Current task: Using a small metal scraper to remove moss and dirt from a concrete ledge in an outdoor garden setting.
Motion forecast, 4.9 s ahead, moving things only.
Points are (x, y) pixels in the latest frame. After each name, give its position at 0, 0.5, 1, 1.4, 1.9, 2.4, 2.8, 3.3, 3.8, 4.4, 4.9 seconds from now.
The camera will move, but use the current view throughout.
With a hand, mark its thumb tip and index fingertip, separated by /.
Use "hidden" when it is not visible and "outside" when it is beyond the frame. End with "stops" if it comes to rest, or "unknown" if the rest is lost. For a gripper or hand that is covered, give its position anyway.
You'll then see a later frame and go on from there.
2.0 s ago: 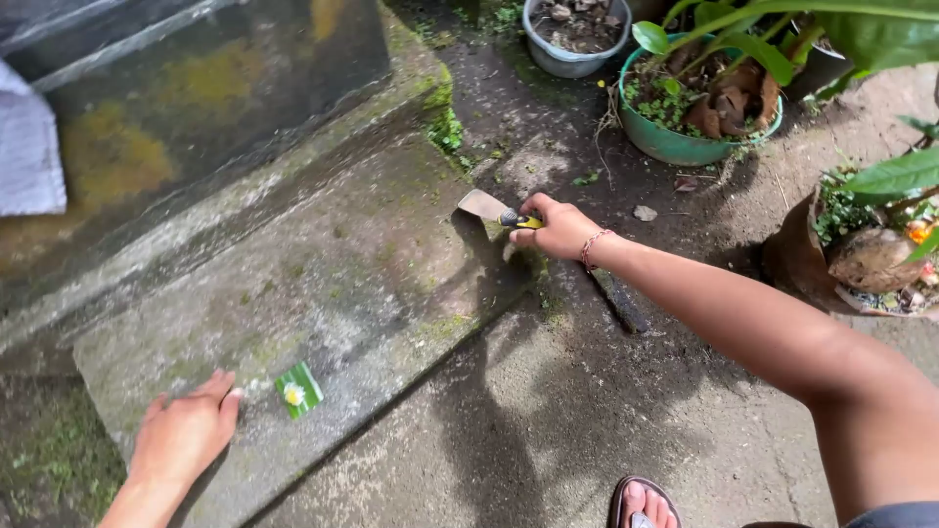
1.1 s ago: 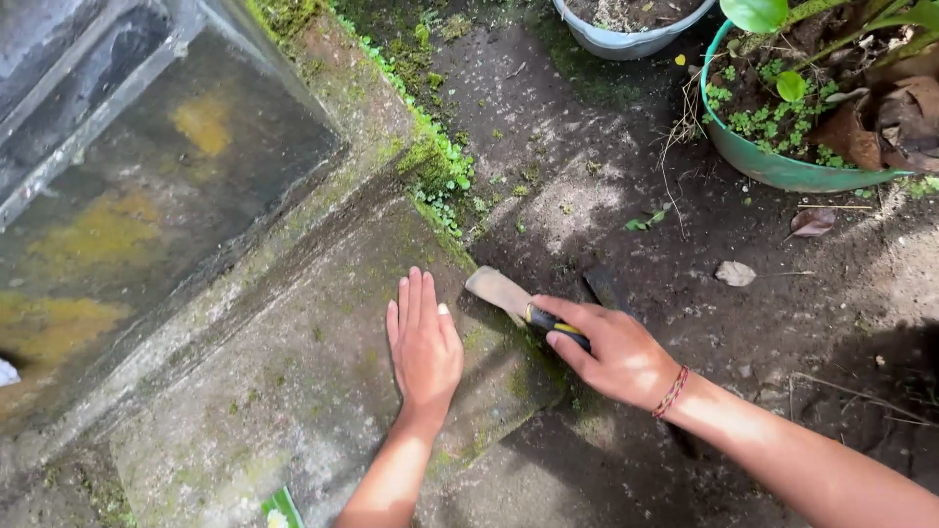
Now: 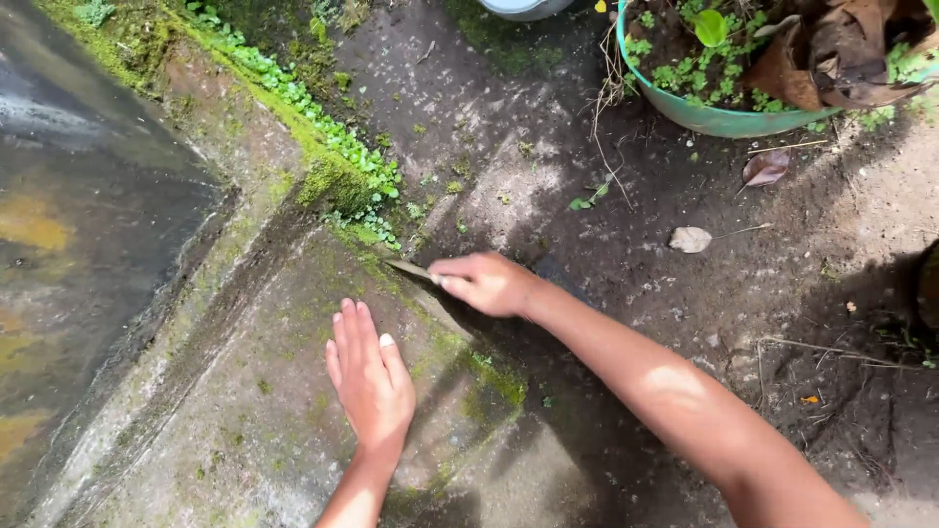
metal scraper with black and yellow handle: (427, 274) (408, 250) (436, 270) (412, 256) (425, 275) (519, 374) (593, 429) (517, 382) (587, 442) (545, 378) (565, 390)
right hand: (443, 282)/(438, 289) (419, 255)/(408, 252) (448, 273)/(439, 269) (423, 263)/(416, 255) (438, 283)/(427, 276) (540, 380)/(520, 364) (620, 451)/(595, 419) (536, 398)/(512, 371) (607, 454)/(579, 442) (563, 387)/(543, 370) (584, 401)/(563, 381)

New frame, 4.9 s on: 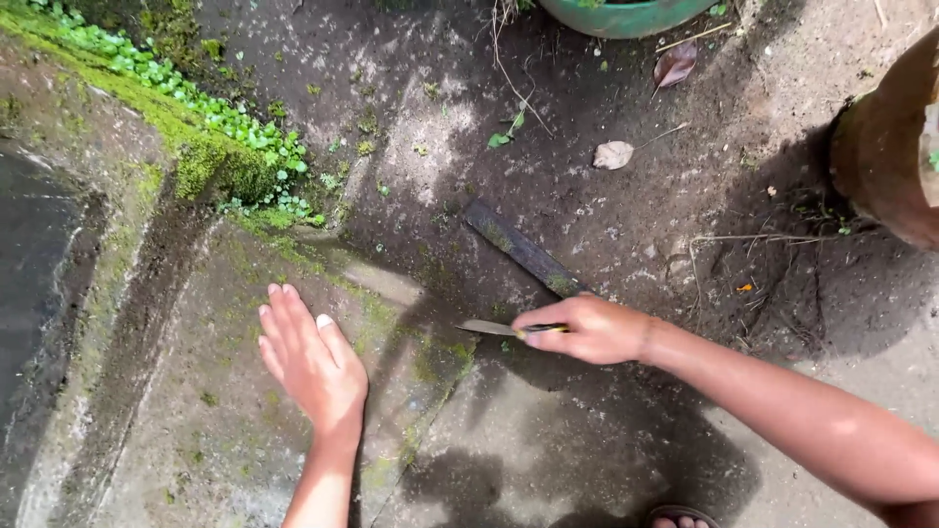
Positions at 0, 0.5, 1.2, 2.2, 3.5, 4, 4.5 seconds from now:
metal scraper with black and yellow handle: (514, 331) (513, 331) (395, 264) (356, 256) (278, 211) (279, 219) (291, 221)
right hand: (532, 337)/(512, 323) (526, 339)/(514, 328) (404, 269)/(395, 259) (372, 260)/(361, 255) (285, 215)/(278, 211) (289, 224)/(279, 219) (305, 226)/(301, 221)

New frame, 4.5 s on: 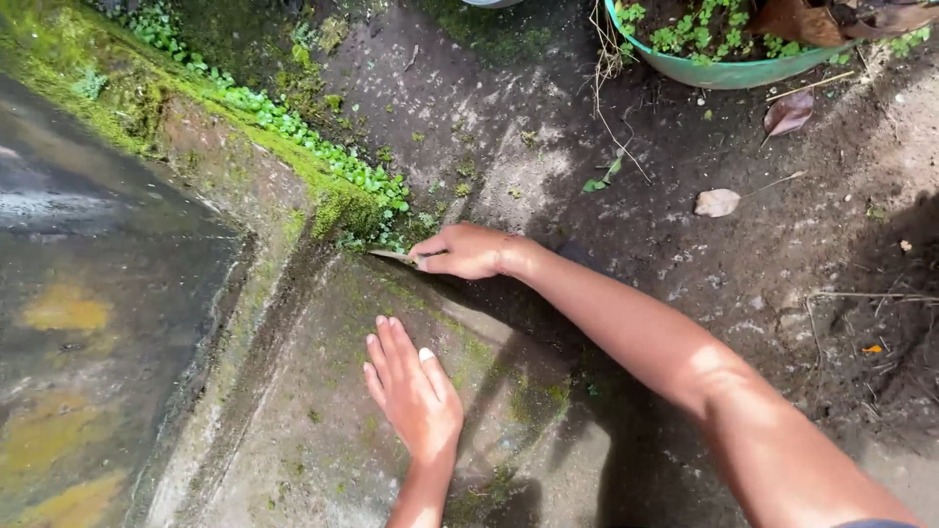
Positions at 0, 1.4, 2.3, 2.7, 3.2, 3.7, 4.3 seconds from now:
metal scraper with black and yellow handle: (403, 258) (382, 267) (382, 264) (493, 238) (516, 371) (484, 367) (519, 386)
left hand: (422, 353)/(393, 321) (421, 354)/(393, 321) (424, 356)/(397, 321) (420, 355)/(396, 322) (402, 355)/(393, 319) (372, 349)/(345, 313) (372, 350)/(347, 316)
right hand: (418, 264)/(409, 257) (395, 280)/(388, 259) (397, 280)/(380, 251) (522, 265)/(513, 227) (555, 404)/(526, 371) (518, 403)/(488, 375) (560, 412)/(516, 388)

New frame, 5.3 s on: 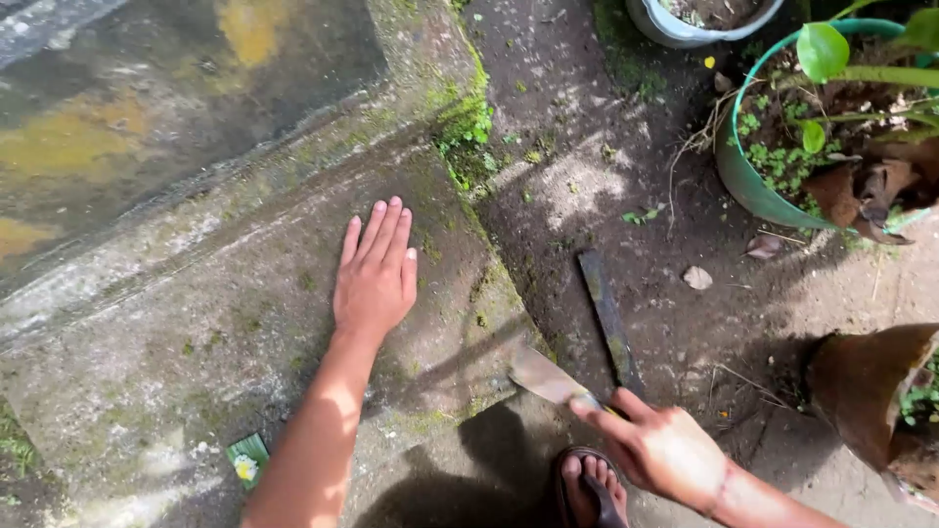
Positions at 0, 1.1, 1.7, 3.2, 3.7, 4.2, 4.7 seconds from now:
metal scraper with black and yellow handle: (575, 396) (569, 400) (575, 416) (605, 399) (591, 402) (566, 375) (599, 406)
right hand: (608, 438)/(578, 405) (597, 447)/(573, 408) (600, 462)/(577, 425) (631, 440)/(611, 408) (608, 434)/(598, 407) (579, 409)/(572, 382) (616, 436)/(608, 402)

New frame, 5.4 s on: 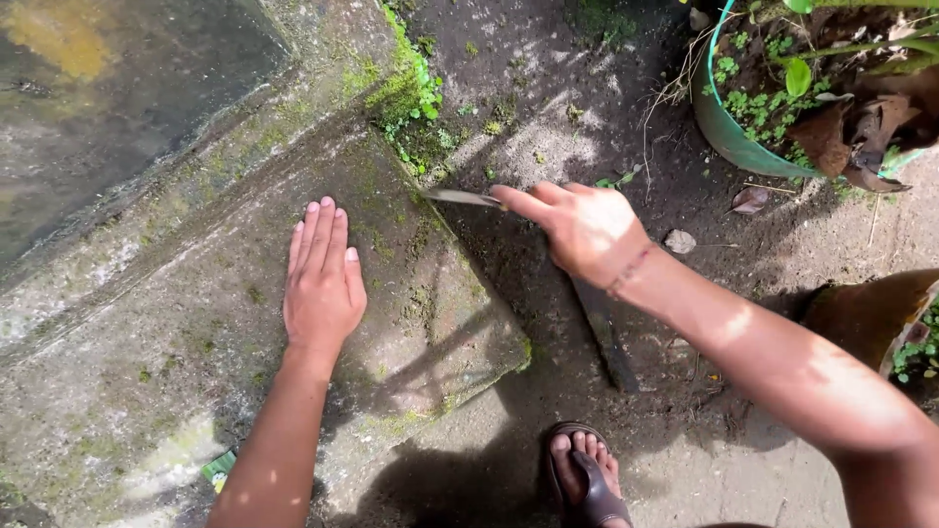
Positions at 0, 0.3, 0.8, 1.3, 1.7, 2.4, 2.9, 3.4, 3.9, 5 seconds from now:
metal scraper with black and yellow handle: (491, 201) (568, 320) (548, 313) (565, 322) (523, 285) (508, 268) (492, 311) (486, 293) (476, 264) (438, 243)
left hand: (352, 249)/(342, 212) (353, 250)/(342, 211) (359, 249)/(344, 210) (381, 254)/(346, 205) (374, 254)/(348, 209) (362, 250)/(347, 207) stops
right hand: (560, 219)/(503, 197) (629, 328)/(577, 311) (613, 317)/(548, 303) (623, 340)/(570, 317) (588, 284)/(526, 261) (585, 267)/(515, 267) (533, 331)/(487, 311) (539, 333)/(502, 304) (501, 313)/(474, 268) (472, 293)/(436, 243)

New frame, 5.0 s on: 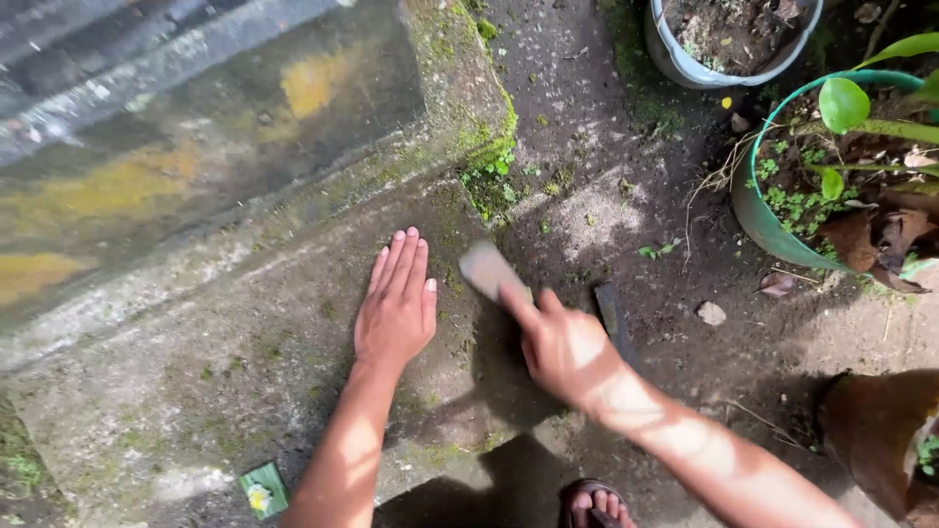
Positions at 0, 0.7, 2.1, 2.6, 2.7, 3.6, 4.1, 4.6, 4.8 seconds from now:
metal scraper with black and yellow handle: (506, 287) (476, 225) (532, 268) (518, 245) (500, 215) (563, 176) (536, 151) (505, 164) (520, 175)
right hand: (531, 338)/(505, 288) (490, 270)/(475, 239) (556, 284)/(533, 266) (538, 251)/(516, 238) (514, 223)/(497, 210) (576, 195)/(573, 168) (552, 185)/(574, 163) (512, 187)/(521, 168) (521, 202)/(531, 189)

